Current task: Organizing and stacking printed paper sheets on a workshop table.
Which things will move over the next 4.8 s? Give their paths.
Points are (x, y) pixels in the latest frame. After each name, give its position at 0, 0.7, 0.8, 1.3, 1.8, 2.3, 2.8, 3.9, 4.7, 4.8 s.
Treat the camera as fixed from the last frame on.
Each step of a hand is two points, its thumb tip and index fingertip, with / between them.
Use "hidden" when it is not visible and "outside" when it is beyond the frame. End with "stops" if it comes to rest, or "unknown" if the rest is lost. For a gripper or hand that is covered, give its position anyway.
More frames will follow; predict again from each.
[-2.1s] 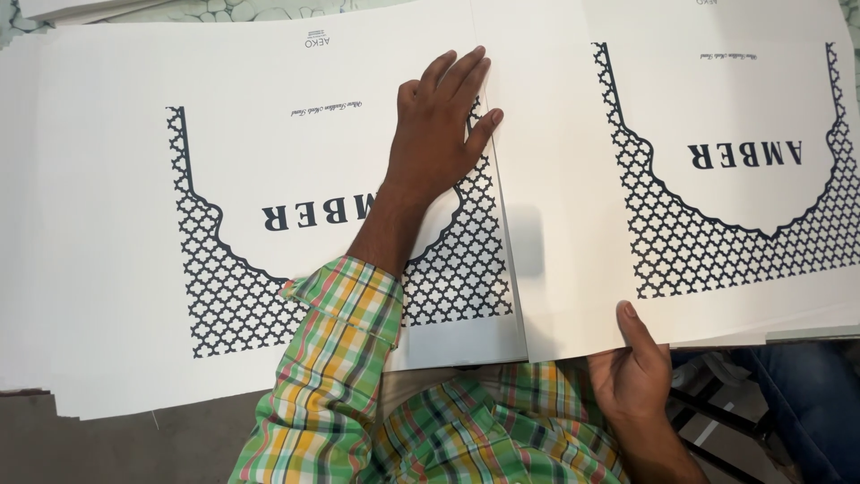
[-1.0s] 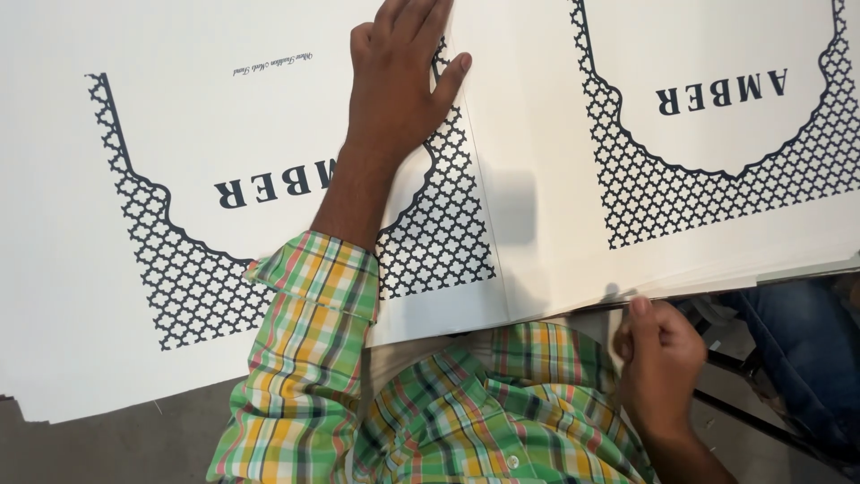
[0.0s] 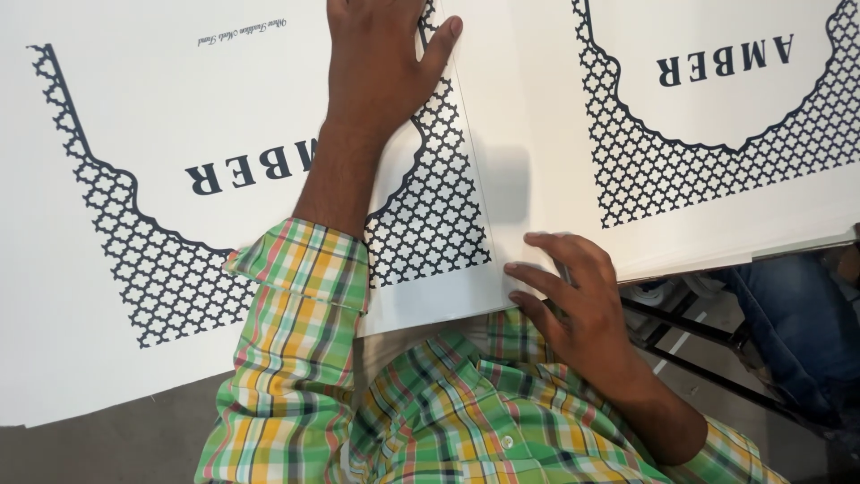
right hand: (515, 299)/(513, 268) (514, 301)/(510, 268) (514, 299)/(507, 266) (488, 214)/(473, 159) (480, 26)/outside (467, 27)/outside (466, 27)/outside outside outside outside

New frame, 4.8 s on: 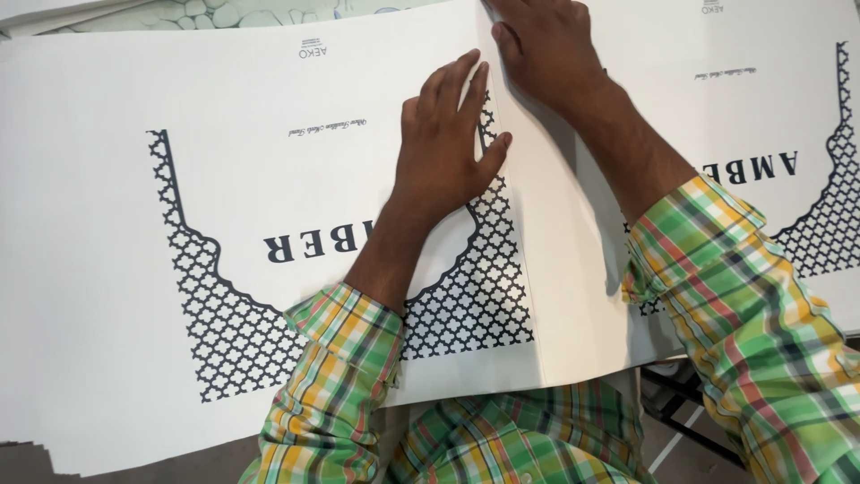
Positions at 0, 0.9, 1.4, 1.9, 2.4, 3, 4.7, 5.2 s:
left hand: (504, 141)/(479, 67) (505, 128)/(490, 66) (506, 131)/(491, 69) (516, 144)/(490, 65) (514, 145)/(495, 73) (517, 141)/(492, 80) (426, 24)/outside (413, 12)/(414, 19)
right hand: (499, 31)/outside (539, 261)/(518, 218) (577, 382)/(546, 351) (567, 382)/(543, 349) (564, 382)/(546, 345) (564, 375)/(541, 339) unknown

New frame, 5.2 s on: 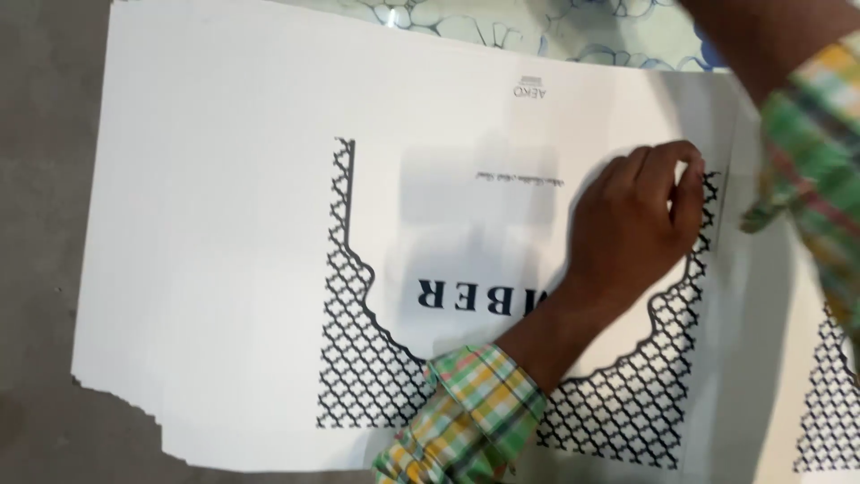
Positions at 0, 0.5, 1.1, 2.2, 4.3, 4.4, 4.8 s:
white AMBER printed sheet: hidden hidden (746, 474) (492, 304) (436, 286) stops
left hand: (693, 163)/(686, 167) (706, 185)/(722, 149) outside (501, 472)/(472, 416) (703, 195)/(722, 166) (703, 198)/(725, 167) (659, 219)/(687, 164)

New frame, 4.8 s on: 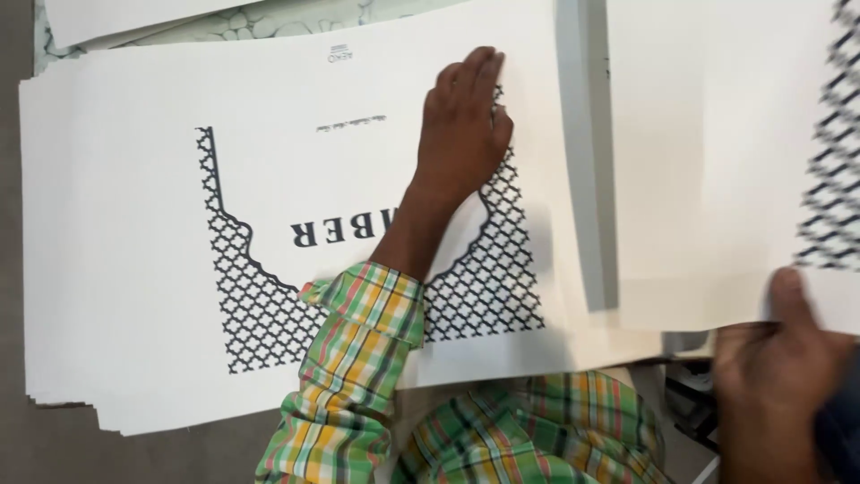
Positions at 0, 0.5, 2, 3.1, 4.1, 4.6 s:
white AMBER printed sheet: (779, 134) (748, 147) (725, 149) (715, 142) stops
left hand: (500, 114)/(499, 58) (507, 94)/(495, 38) (516, 108)/(502, 54) (518, 105)/(505, 60) unknown
right hand: (784, 272)/(793, 243) (665, 316)/(676, 283) (704, 333)/(704, 315) (555, 368)/(559, 329) (566, 367)/(558, 334) (565, 365)/(555, 332)

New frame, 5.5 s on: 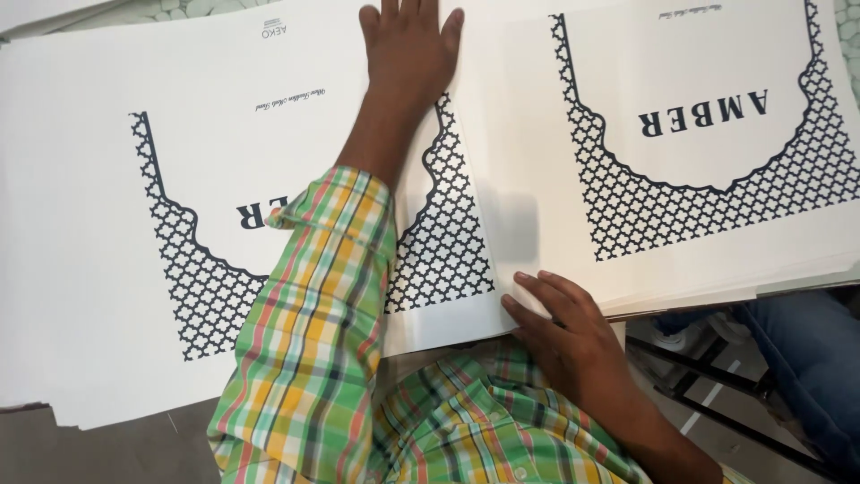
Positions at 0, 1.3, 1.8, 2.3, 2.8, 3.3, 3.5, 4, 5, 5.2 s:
white AMBER printed sheet: hidden hidden outside outside (264, 150) (245, 189) (252, 183) (248, 177) stops
right hand: (518, 333)/(506, 300) (475, 288)/(477, 227) (475, 283)/(480, 217) (482, 273)/(483, 209) (540, 211)/(518, 192) (479, 225)/(507, 159) (482, 225)/(506, 152) (487, 226)/(502, 162) (451, 246)/(473, 180) (453, 247)/(475, 179)

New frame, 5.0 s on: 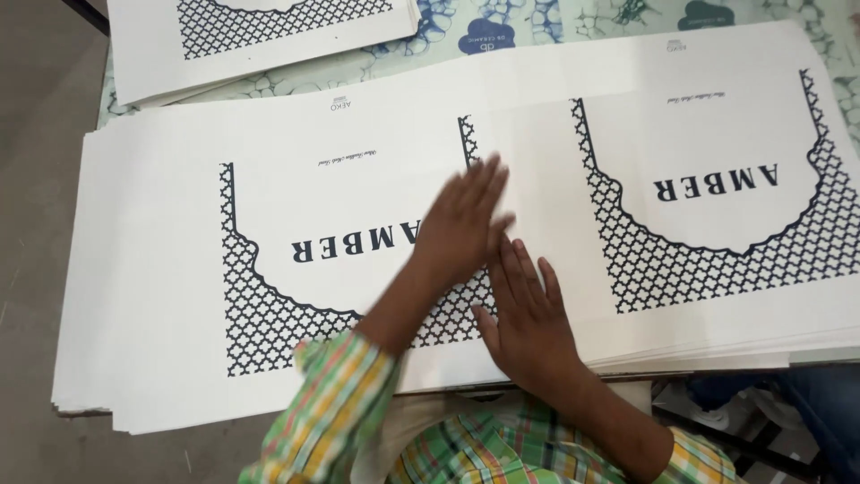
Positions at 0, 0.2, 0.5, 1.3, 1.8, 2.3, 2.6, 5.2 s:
left hand: (508, 216)/(499, 167) (504, 130)/(488, 87) (501, 117)/(479, 75) (475, 200)/(483, 185) (477, 196)/(473, 191) (472, 189)/(464, 206) (475, 195)/(468, 206) (503, 206)/(490, 167)
right hand: (476, 310)/(494, 252) (478, 312)/(497, 251) (478, 310)/(497, 249) (475, 314)/(493, 254) (474, 314)/(491, 253) (475, 314)/(491, 254) (479, 315)/(493, 256) (657, 92)/(663, 94)

